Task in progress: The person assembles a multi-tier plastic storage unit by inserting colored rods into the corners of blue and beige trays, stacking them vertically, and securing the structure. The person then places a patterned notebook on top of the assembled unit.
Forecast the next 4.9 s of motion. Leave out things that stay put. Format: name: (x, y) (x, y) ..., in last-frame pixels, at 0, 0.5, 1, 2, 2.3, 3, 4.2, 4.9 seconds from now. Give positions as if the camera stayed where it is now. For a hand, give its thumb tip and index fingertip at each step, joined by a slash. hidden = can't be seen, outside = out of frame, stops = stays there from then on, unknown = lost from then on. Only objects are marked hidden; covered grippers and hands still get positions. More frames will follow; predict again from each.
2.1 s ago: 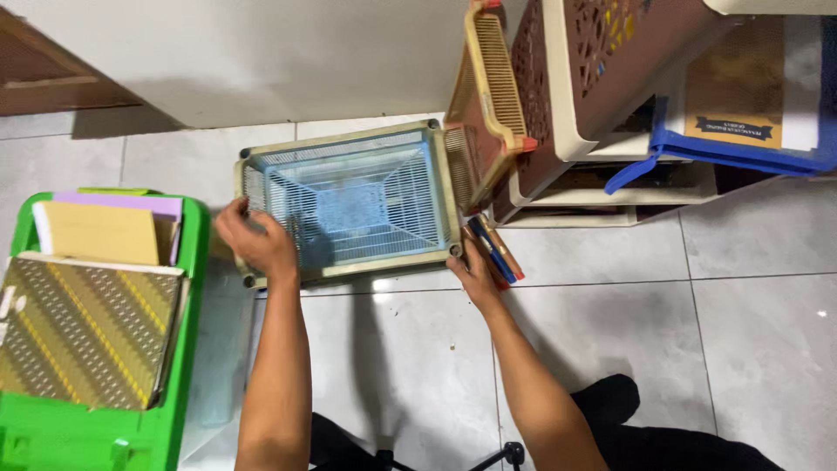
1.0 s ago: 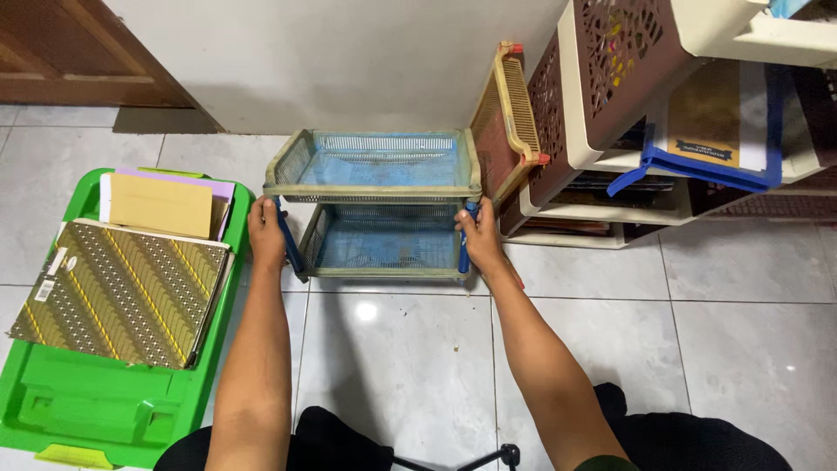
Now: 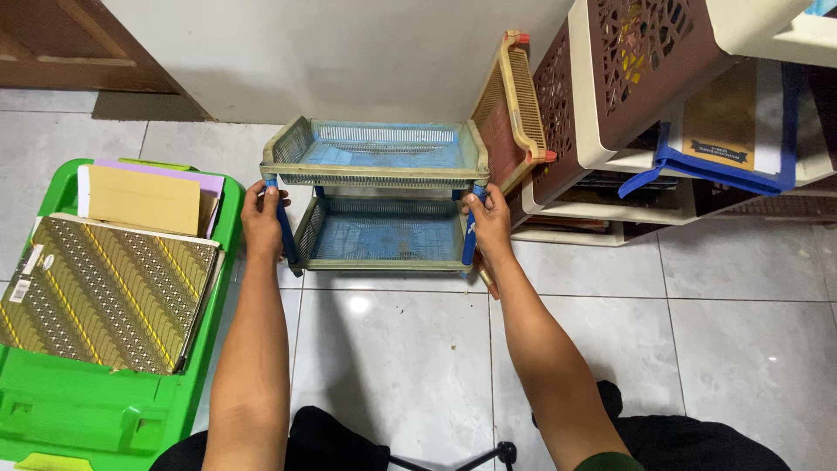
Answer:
left hand: (274, 185)/(271, 178) (276, 180)/(274, 175) (276, 178)/(274, 174) (277, 176)/(276, 171) (278, 176)/(276, 171) (276, 177)/(274, 168) (258, 167)/(295, 193) (265, 172)/(296, 203)
right hand: (469, 195)/(471, 190) (468, 195)/(474, 185) (497, 166)/(471, 186) (487, 168)/(472, 183) (489, 168)/(474, 180) (336, 168)/(332, 150) (283, 183)/(268, 172) (493, 198)/(478, 202)

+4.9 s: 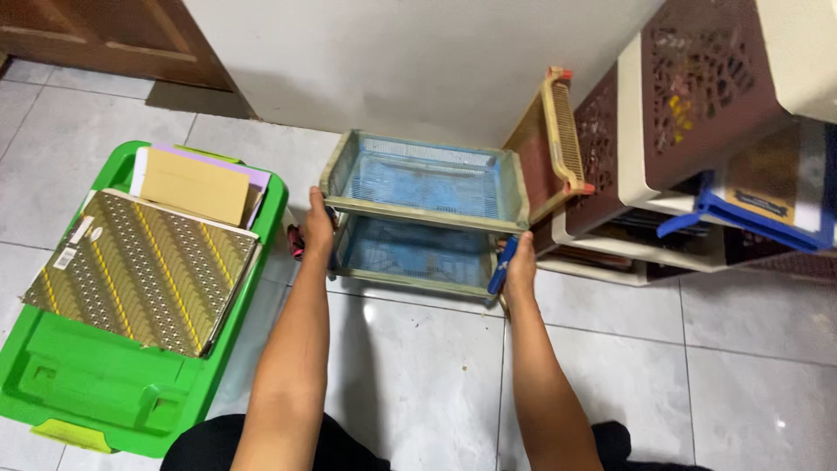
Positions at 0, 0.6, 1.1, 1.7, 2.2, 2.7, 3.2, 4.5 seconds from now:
blue two-tier plastic rack: (421, 217) (420, 223) (420, 215) (409, 220) (418, 237) (434, 256) (430, 249) (414, 256)
left hand: (313, 183)/(336, 215) (505, 271)/(511, 223) (511, 249)/(507, 218) (512, 249)/(489, 232) (497, 269)/(479, 256) (428, 243)/(408, 234) (363, 191)/(355, 197) (500, 251)/(492, 190)
right hand: (529, 232)/(512, 233) (526, 231)/(502, 224) (513, 226)/(490, 230) (516, 235)/(490, 245) (515, 241)/(525, 238) (511, 242)/(517, 237) (483, 240)/(486, 234) (511, 191)/(481, 215)

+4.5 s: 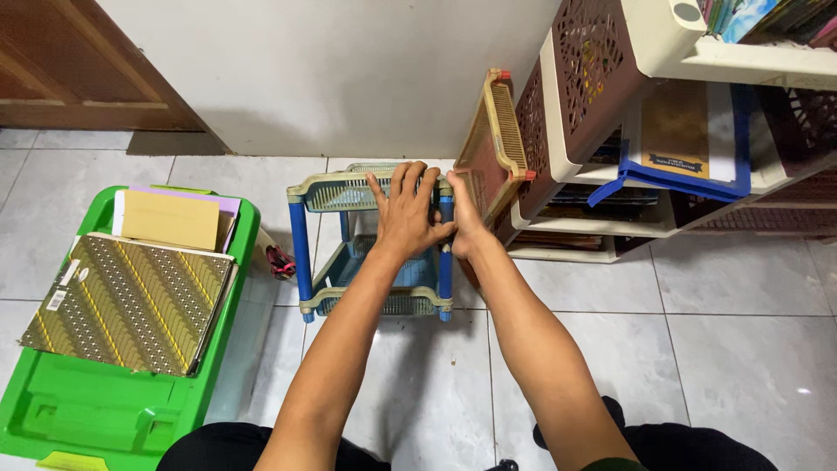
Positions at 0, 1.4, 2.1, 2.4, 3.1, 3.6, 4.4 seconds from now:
blue two-tier plastic rack: (373, 241) (371, 234) (360, 245) (353, 242) (356, 226) (371, 229) (386, 223)
left hand: (451, 226)/(433, 171) (447, 222)/(438, 175) (438, 208)/(431, 201) (390, 220)/(385, 196) (321, 203)/(319, 185) (312, 168)/(312, 153) (329, 185)/(310, 155)
right hand: (453, 171)/(431, 197) (449, 174)/(422, 184) (453, 207)/(447, 204) (444, 235)/(466, 210) (499, 205)/(467, 213) (511, 210)/(489, 237) (482, 228)/(465, 249)

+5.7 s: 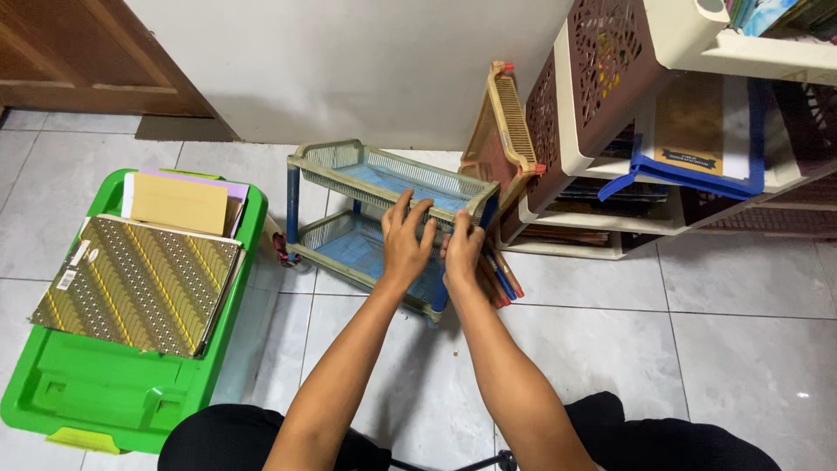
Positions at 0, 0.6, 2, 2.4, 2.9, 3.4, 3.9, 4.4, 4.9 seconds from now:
blue two-tier plastic rack: (386, 225) (411, 231) (409, 228) stops
left hand: (432, 222)/(430, 201) (416, 208)/(395, 181) (341, 193)/(322, 177) stops
right hand: (464, 208)/(449, 225) (434, 215)/(415, 210) (463, 182)/(466, 167) (436, 201)/(447, 188) (418, 188)/(413, 192) (371, 206)/(367, 208) (394, 236)/(399, 242) (446, 177)/(439, 175) (463, 172)/(470, 160)

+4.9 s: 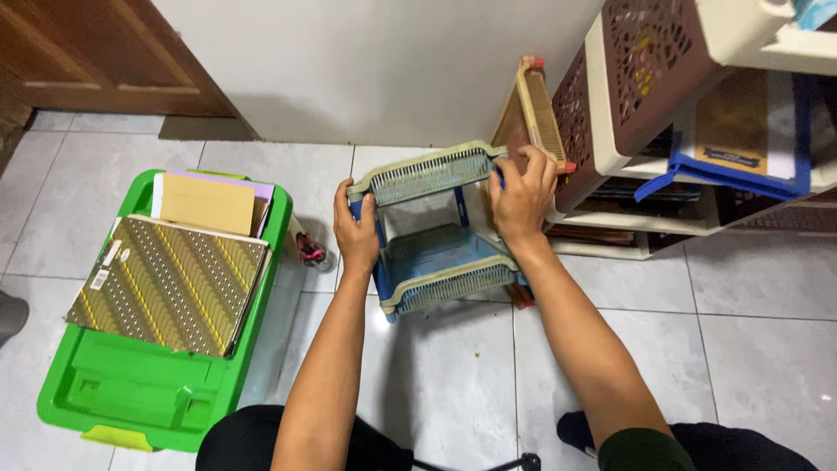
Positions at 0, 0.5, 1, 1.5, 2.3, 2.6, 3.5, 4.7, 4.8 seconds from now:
blue two-tier plastic rack: (433, 229) (437, 227) (438, 222) (443, 222) (445, 225) (434, 220) (429, 183) (400, 190) (399, 196)
left hand: (368, 198)/(348, 181) (369, 196)/(350, 179) (353, 191)/(346, 177) (356, 193)/(349, 179) (362, 190)/(353, 176) (364, 186)/(344, 171) (371, 191)/(368, 196) (337, 210)/(339, 213) (333, 216)/(335, 221)
right hand: (490, 176)/(497, 163) (480, 172)/(490, 164) (390, 245)/(383, 207) (378, 202)/(375, 179) (433, 257)/(438, 233) (502, 207)/(511, 195) (417, 248)/(429, 211) (476, 206)/(465, 220) (476, 211)/(461, 225)

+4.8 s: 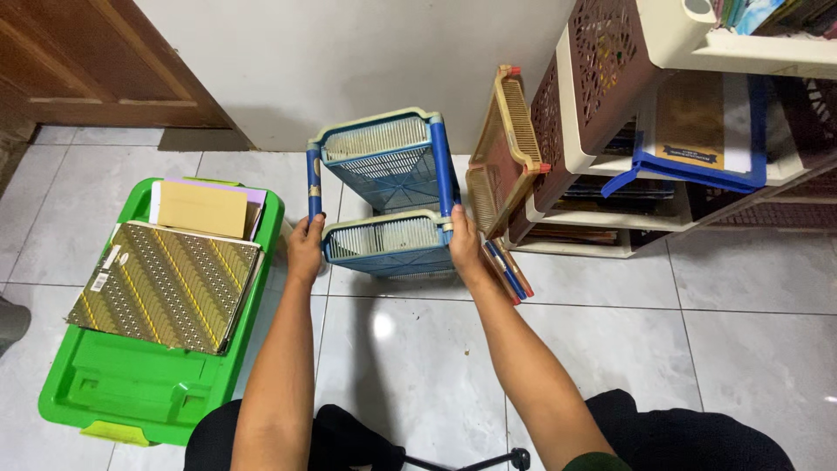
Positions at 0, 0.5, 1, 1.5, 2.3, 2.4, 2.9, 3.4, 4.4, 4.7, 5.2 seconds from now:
blue two-tier plastic rack: (385, 194) (386, 205) (390, 234) (409, 247) (414, 233) (412, 232) (415, 214) (406, 222) (408, 230) stops
beige plastic tray with red feet: (506, 149) (506, 149) (506, 149) (506, 149) (506, 149) (506, 149) (506, 149) (506, 149) (506, 149) (504, 140) (486, 158)
left hand: (321, 214)/(324, 219) (429, 188)/(415, 188) (397, 201)/(383, 187) (362, 179)/(346, 162) (453, 260)/(423, 224) (446, 261)/(422, 226) (368, 262)/(355, 227) (357, 267)/(346, 242) (361, 282)/(352, 275) (363, 281)/(353, 274) (388, 276)/(380, 261)
right hand: (458, 207)/(445, 221) (455, 239)/(438, 243) (458, 227)/(470, 208) (454, 213)/(464, 207) (427, 220)/(424, 208) (422, 224)/(419, 208) (488, 225)/(495, 218) (467, 254)/(468, 248) (495, 198)/(506, 178) (500, 170)/(522, 141) (489, 204)/(494, 191)

